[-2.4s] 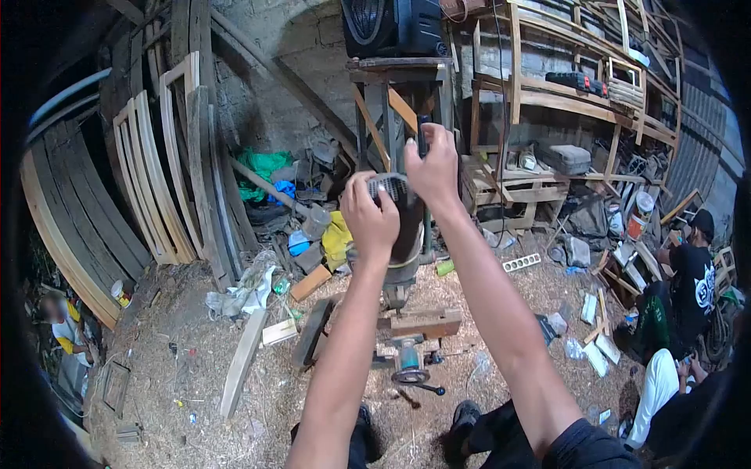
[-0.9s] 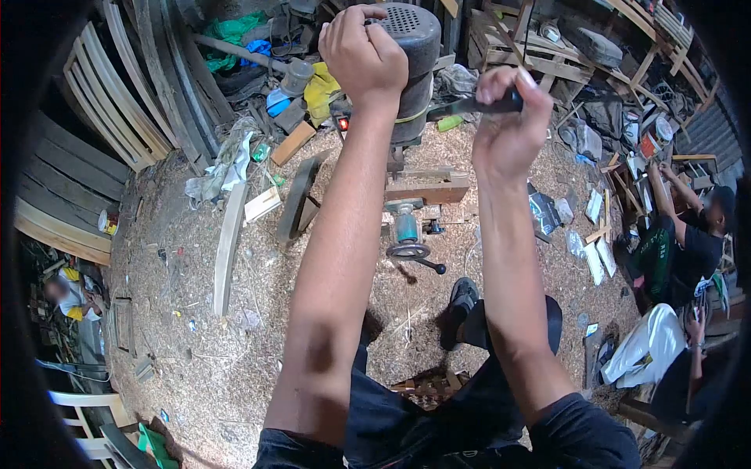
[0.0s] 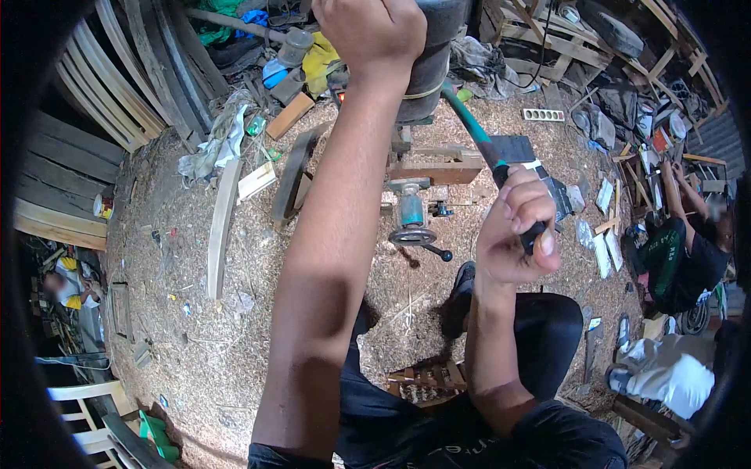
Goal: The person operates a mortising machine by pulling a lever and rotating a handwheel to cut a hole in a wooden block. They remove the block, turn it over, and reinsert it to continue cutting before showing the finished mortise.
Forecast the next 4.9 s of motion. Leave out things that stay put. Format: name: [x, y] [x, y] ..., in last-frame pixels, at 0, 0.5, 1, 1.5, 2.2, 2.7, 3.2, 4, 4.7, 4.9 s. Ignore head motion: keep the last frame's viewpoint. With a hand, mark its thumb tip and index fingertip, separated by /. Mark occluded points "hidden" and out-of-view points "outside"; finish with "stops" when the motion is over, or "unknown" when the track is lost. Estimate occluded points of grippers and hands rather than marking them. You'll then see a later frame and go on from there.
green feed lever with black grip: [493, 158] [537, 83] outside outside [457, 19] [457, 19] [457, 19] hidden hidden hidden
metal handwheel: [412, 236] [412, 236] [412, 236] [412, 236] [417, 243] [416, 239] [429, 238] stops
left hand: outside outside outside outside [394, 221]/[389, 211] [402, 236]/[397, 226] [417, 217]/[411, 209] [411, 220]/[397, 205] stops
right hand: [543, 242]/[518, 222] [607, 61]/[549, 74] outside outside [438, 232]/[449, 235] [427, 251]/[435, 253] [453, 209]/[450, 218] [448, 210]/[449, 211] [454, 205]/[449, 217] [451, 205]/[443, 217]

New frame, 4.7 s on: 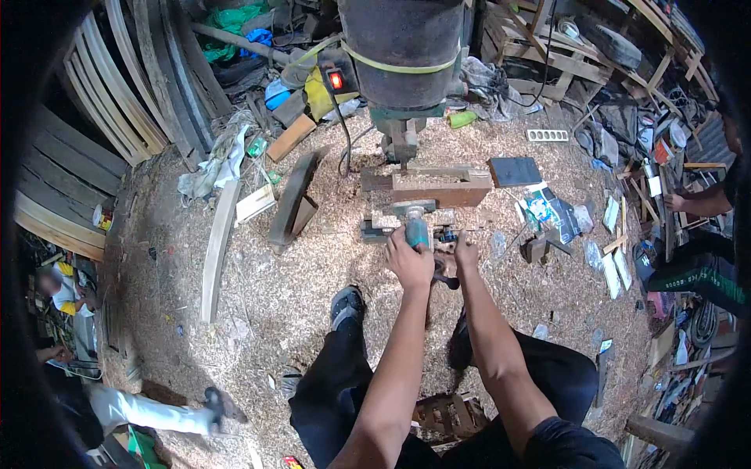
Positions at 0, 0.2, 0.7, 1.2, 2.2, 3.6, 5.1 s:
right hand: [460, 230]/[455, 242] [458, 230]/[449, 243] [458, 236]/[449, 242] [459, 232]/[441, 240] [441, 237]/[464, 231] [442, 236]/[461, 237] [449, 227]/[447, 238]

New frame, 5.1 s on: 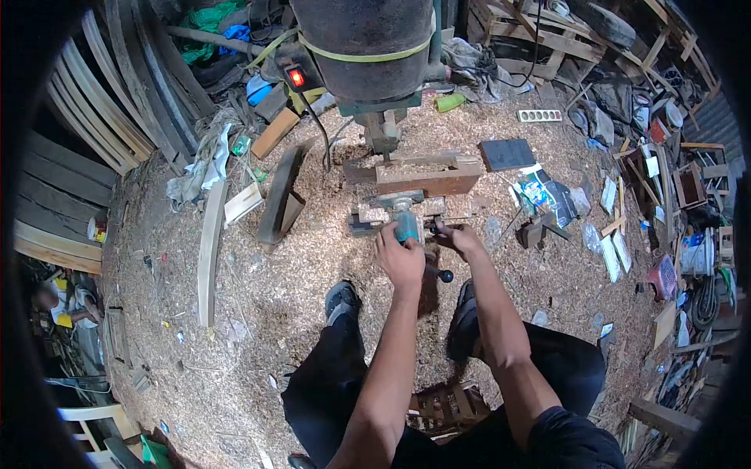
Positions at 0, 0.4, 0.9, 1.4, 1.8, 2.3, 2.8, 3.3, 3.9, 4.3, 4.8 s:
right hand: [439, 219]/[438, 229] [435, 223]/[440, 229] [431, 232]/[444, 236] [434, 231]/[451, 228] [434, 233]/[450, 224] [431, 233]/[451, 231] [431, 227]/[442, 229] [438, 229]/[434, 233] [435, 234]/[452, 222] [432, 231]/[447, 225] [431, 233]/[453, 220]

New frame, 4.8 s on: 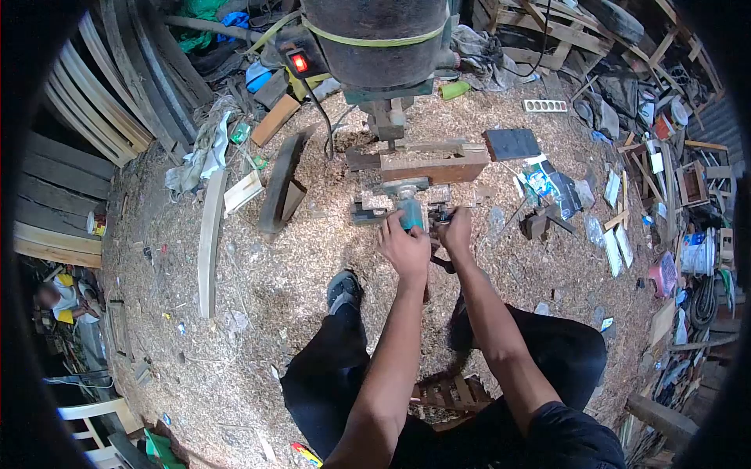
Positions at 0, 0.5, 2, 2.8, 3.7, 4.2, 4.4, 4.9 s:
left hand: [413, 231]/[402, 215] [410, 229]/[399, 213] [414, 229]/[402, 213] [410, 228]/[401, 213] [412, 220]/[402, 205] [362, 223]/[365, 211] [374, 212]/[375, 208] [398, 207]/[393, 199]
right hand: [436, 223]/[457, 210] [440, 214]/[450, 214] [436, 223]/[457, 209] [437, 223]/[450, 225] [440, 213]/[438, 218] [436, 213]/[437, 219] [436, 209]/[442, 215] [447, 209]/[462, 205]

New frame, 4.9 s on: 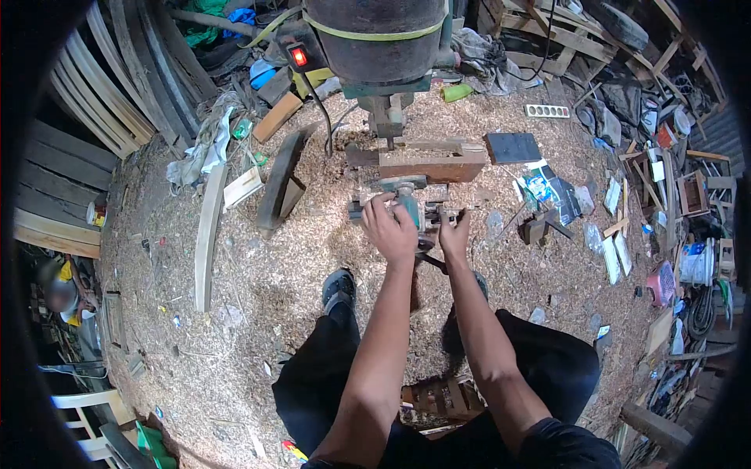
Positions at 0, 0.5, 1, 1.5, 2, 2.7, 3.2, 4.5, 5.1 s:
right hand: [445, 210]/[460, 207] [472, 217]/[467, 215] [435, 219]/[445, 224] [462, 214]/[449, 223] [459, 211]/[453, 217] [430, 222]/[451, 215] [429, 221]/[451, 213] [434, 222]/[455, 218] [440, 224]/[454, 215]

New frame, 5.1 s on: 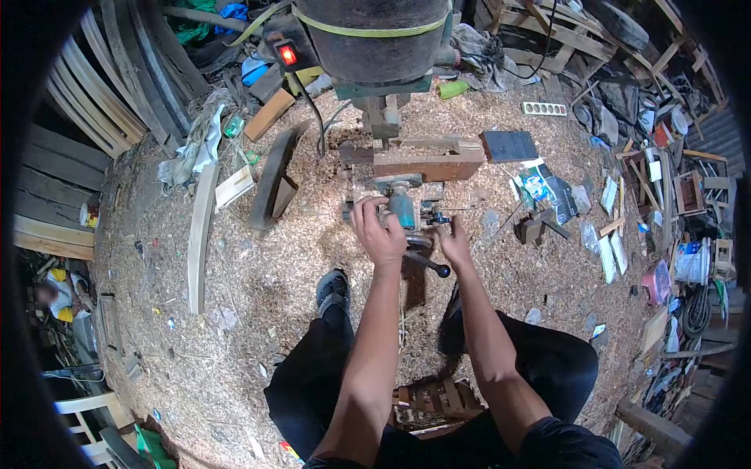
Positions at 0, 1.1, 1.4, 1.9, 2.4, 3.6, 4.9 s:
right hand: [436, 225]/[450, 216] [464, 217]/[449, 231] [484, 220]/[463, 225] [437, 214]/[433, 225] [430, 218]/[448, 222] [443, 212]/[431, 223] [443, 214]/[428, 220]

